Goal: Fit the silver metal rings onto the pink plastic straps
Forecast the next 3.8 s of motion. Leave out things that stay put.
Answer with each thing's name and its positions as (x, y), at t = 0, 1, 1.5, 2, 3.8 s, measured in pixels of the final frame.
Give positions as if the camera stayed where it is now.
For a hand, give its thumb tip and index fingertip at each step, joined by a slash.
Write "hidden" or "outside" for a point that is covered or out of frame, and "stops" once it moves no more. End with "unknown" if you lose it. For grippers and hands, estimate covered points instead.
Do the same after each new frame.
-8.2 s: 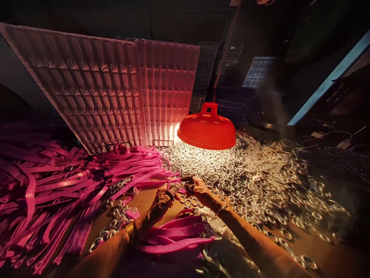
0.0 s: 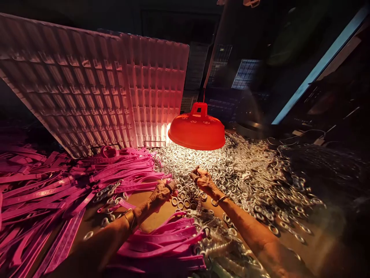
left hand: (178, 183)/(177, 188) (176, 189)/(171, 194) unknown
right hand: (191, 174)/(196, 178) (188, 188)/(188, 189) (190, 181)/(192, 186) (183, 190)/(185, 193) (177, 182)/(180, 186)

